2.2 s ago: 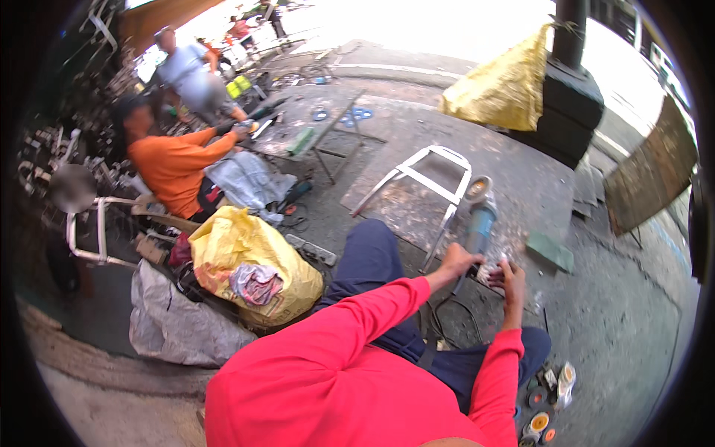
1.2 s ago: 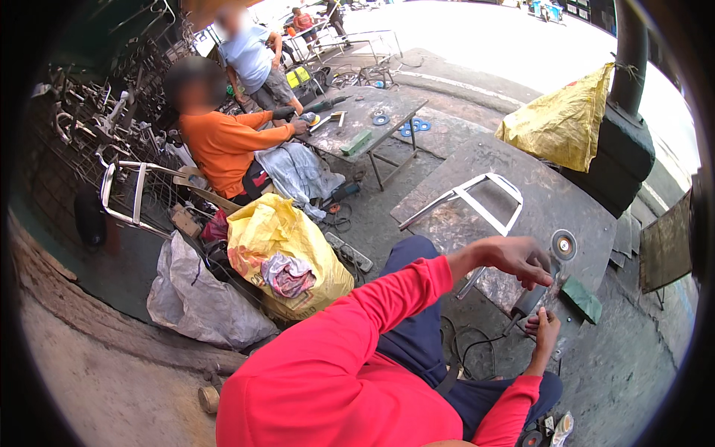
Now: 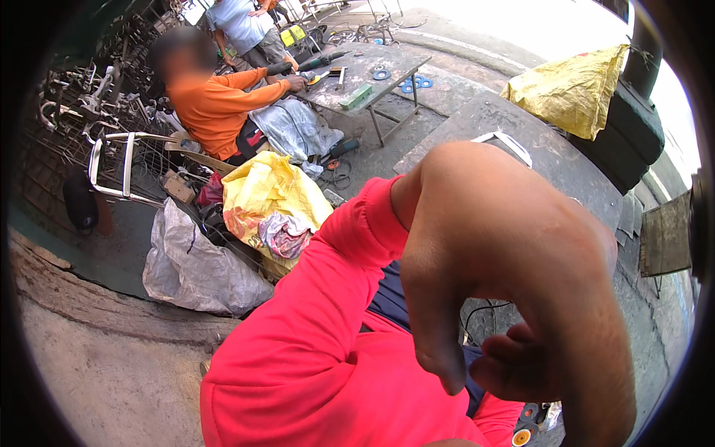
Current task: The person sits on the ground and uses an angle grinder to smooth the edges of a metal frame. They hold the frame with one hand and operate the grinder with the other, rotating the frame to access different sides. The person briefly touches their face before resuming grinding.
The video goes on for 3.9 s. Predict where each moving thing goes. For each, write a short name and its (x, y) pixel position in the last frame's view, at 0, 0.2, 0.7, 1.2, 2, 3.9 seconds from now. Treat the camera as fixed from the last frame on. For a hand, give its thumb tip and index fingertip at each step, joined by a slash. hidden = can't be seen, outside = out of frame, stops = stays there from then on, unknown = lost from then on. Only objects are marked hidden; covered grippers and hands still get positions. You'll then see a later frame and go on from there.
left hand: (440, 406)/outside (446, 407)/outside (444, 405)/outside (418, 297)/(433, 282) (396, 305)/(413, 298) unknown
right hand: (545, 273)/(537, 280) (545, 273)/(537, 280) (543, 274)/(537, 280) (543, 274)/(536, 280) (534, 270)/(529, 274) (526, 272)/(523, 275)

